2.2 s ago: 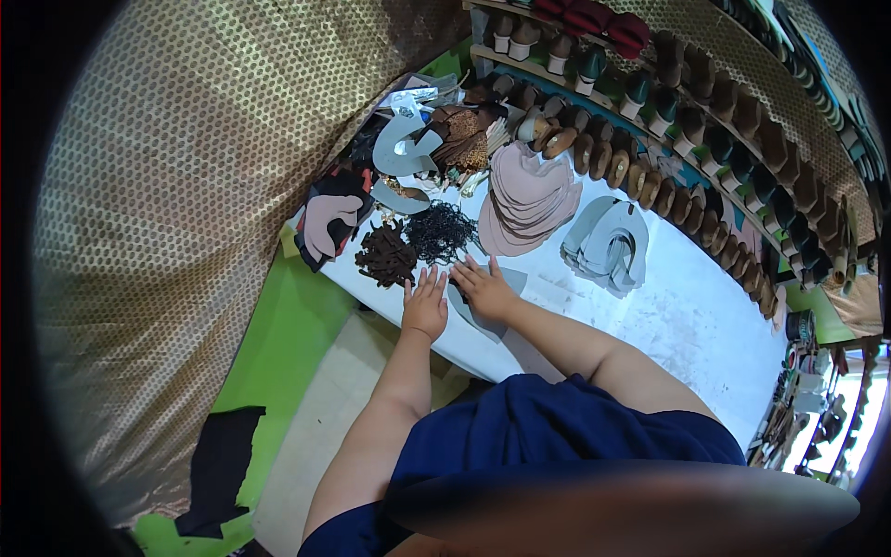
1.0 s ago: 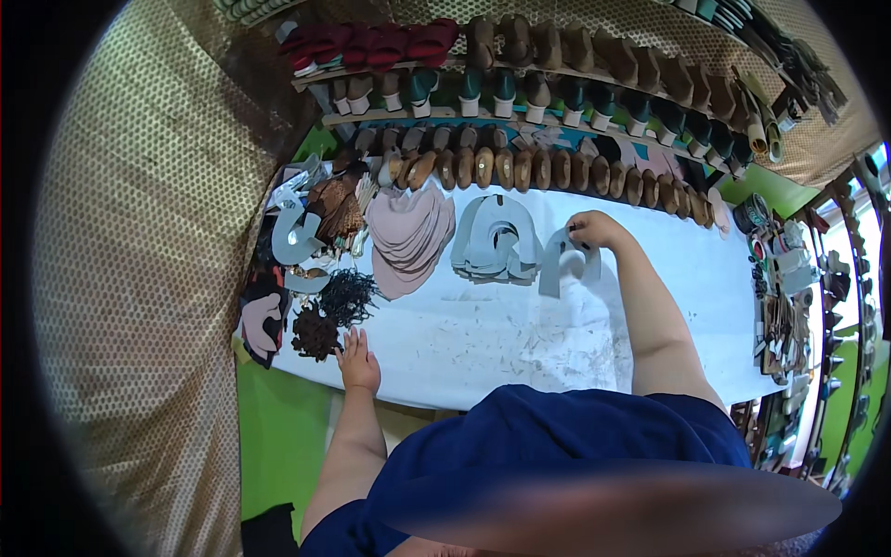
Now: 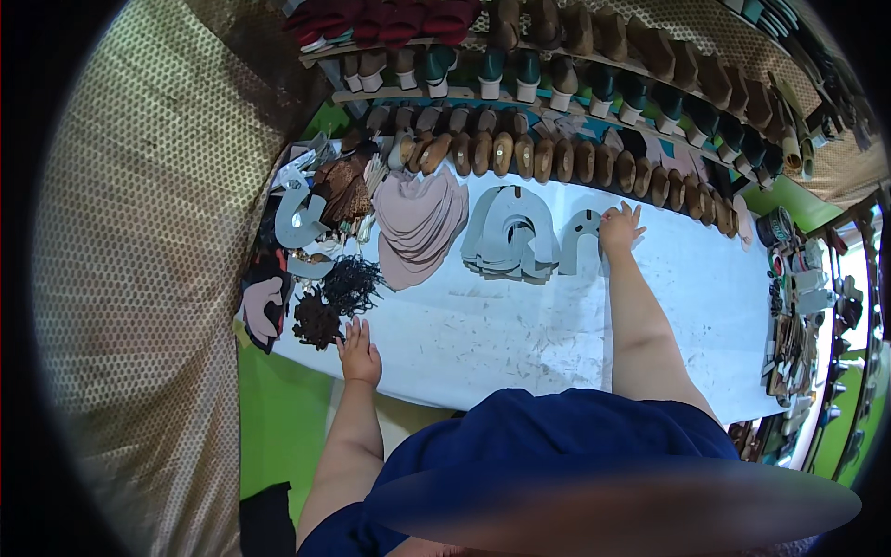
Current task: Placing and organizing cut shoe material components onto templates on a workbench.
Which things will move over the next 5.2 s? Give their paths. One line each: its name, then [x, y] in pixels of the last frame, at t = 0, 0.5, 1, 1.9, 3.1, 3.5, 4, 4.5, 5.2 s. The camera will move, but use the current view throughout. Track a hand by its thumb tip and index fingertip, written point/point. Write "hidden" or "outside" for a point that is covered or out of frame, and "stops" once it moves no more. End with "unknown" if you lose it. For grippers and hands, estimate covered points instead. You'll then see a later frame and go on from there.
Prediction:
grey U-shaped shoe upper piece: [515, 202] [515, 202] [515, 202] [491, 267] [397, 357] [390, 350] stops
right hand: [605, 222]/[606, 219] [601, 252]/[613, 237] [529, 210]/[533, 187] [507, 257]/[501, 251] [429, 357]/[405, 332] [420, 341]/[413, 324] [336, 322]/[334, 315] [320, 333]/[317, 325] [394, 289]/[391, 284]

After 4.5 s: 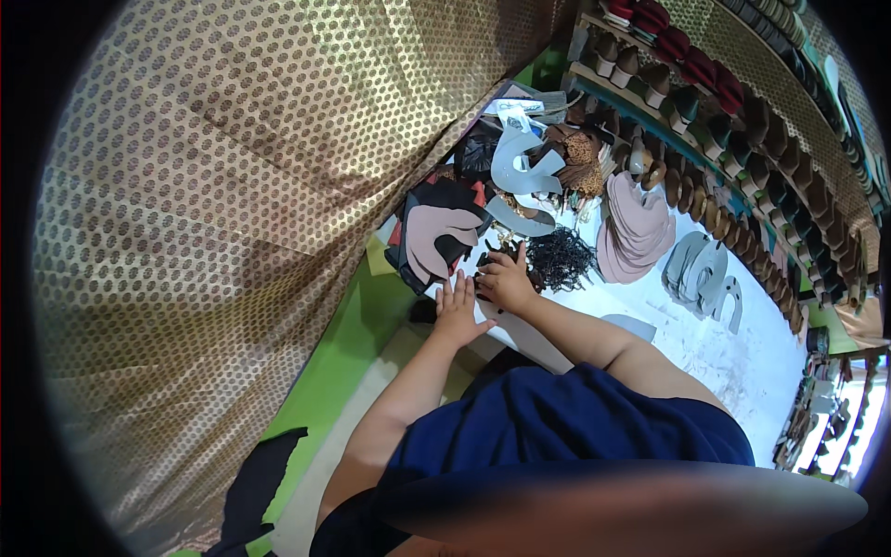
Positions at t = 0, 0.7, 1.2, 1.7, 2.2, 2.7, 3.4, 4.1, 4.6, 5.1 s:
grey U-shaped shoe upper piece: [629, 327] [629, 327] [629, 327] [629, 327] [629, 327] [629, 327] [629, 327] [636, 341] [645, 338] [643, 336]
small black loop: hidden [588, 268] [635, 316] [601, 319] [593, 318] [597, 319] [605, 318] hidden hidden hidden
left hand: [494, 324]/[467, 277] [487, 316]/[461, 276] [574, 334]/[562, 298] [583, 329]/[571, 300] unknown
right hand: [483, 290]/[482, 280] [595, 277]/[589, 271] [638, 320]/[636, 317] [609, 322]/[608, 316] [599, 317]/[599, 299] [602, 322]/[598, 307] [611, 339]/[601, 325] stops

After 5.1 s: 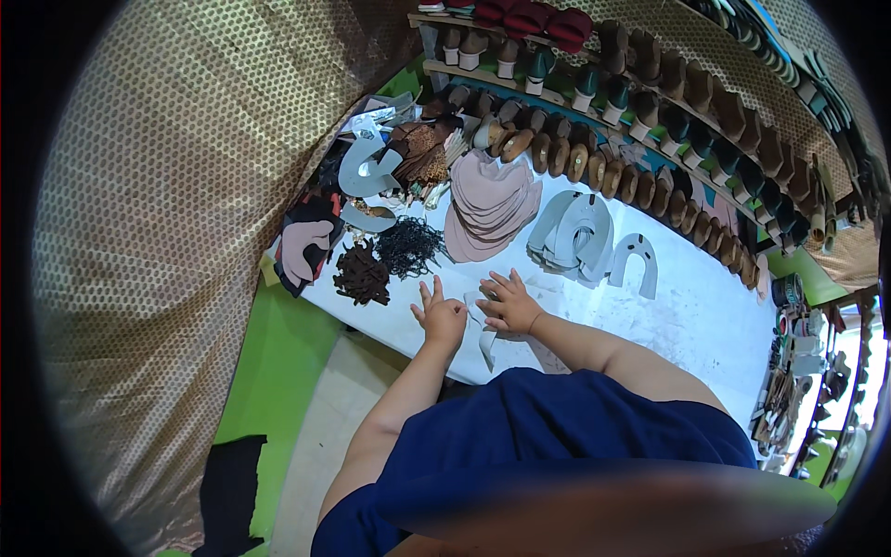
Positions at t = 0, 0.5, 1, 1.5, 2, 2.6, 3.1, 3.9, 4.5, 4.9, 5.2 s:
grey U-shaped shoe upper piece: [476, 311] [475, 311] [475, 310] [475, 303] [476, 305] [480, 306] [473, 308] [461, 318] [454, 319] stops
left hand: [465, 311]/[464, 313] [461, 313]/[461, 315] [456, 315]/[457, 317] [446, 310]/[440, 306] [455, 299]/[453, 307] [460, 295]/[451, 297] [462, 296]/[453, 297] [454, 309]/[450, 298] [467, 331]/[467, 298] [374, 303]/[333, 277] [376, 317]/[335, 281]
right hand: [487, 323]/[479, 305] [487, 319]/[486, 294] [487, 318]/[486, 293] [494, 300]/[491, 285] [494, 312]/[498, 300] [499, 343]/[503, 320] [489, 336]/[491, 322] [490, 362]/[491, 346] [486, 333]/[487, 298] [463, 326]/[462, 295] [429, 302]/[430, 285]

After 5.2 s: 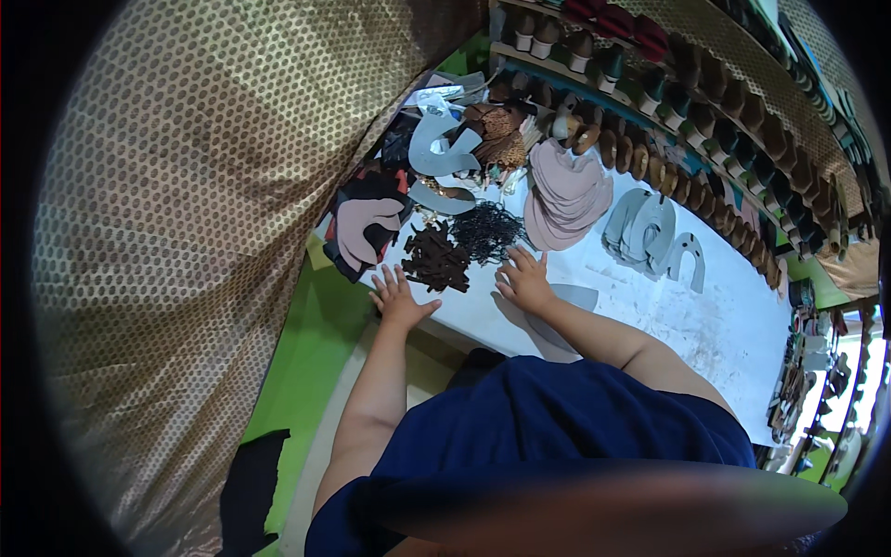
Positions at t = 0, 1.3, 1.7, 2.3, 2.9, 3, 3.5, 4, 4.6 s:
small black loop: hidden [517, 250] [560, 287] [538, 312] [538, 314] [538, 315] [538, 316] [536, 315] hidden
left hand: [440, 304]/[393, 265] [437, 312]/[398, 264] [426, 290]/[405, 262] [518, 318]/[524, 289] unknown
right hand: [500, 289]/[501, 272] [524, 259]/[521, 248] [562, 291]/[565, 287] [538, 317]/[542, 318] [538, 320]/[542, 321] [538, 320]/[542, 321] [545, 339]/[541, 321] stops

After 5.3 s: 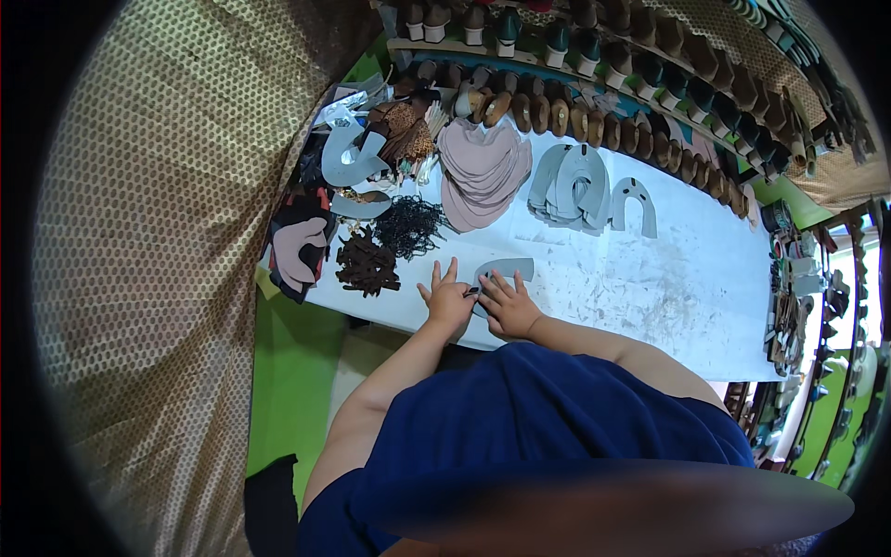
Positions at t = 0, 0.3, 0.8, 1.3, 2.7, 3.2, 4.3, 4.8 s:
left hand: [477, 299]/[474, 297] [470, 307]/[468, 303] [475, 299]/[474, 294] [473, 294]/[471, 293] [475, 309]/[470, 273] [457, 329]/[414, 282] [454, 324]/[414, 277] [448, 313]/[416, 274]
right hand: [491, 318]/[480, 297] [493, 322]/[486, 300] [496, 320]/[492, 308] [493, 321]/[483, 292] [490, 311]/[490, 275] [473, 318]/[473, 276] [487, 329]/[472, 293] [483, 332]/[473, 289]

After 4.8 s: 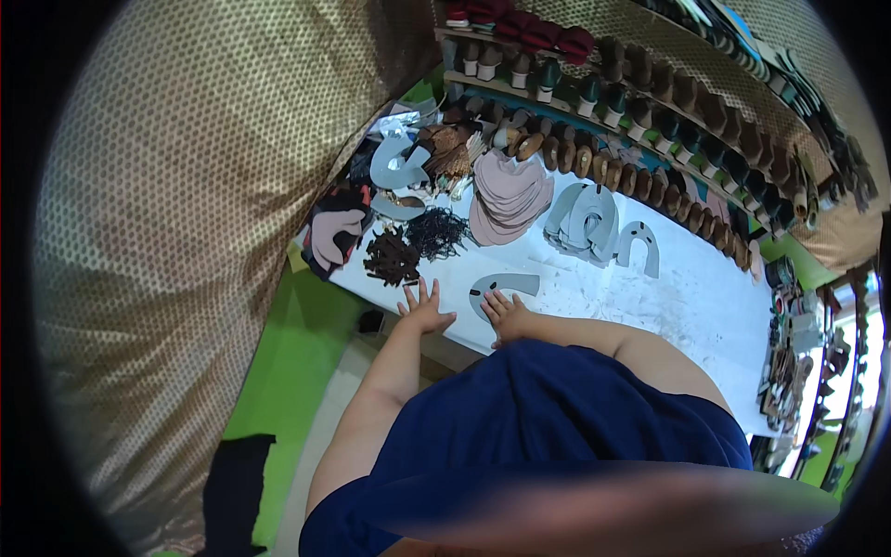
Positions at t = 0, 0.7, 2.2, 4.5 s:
grey U-shaped shoe upper piece: [482, 294] [482, 294] [482, 294] [617, 266]
right hand: [486, 344]/[483, 304] [477, 322]/[488, 289] [483, 329]/[489, 294] [618, 261]/[616, 250]

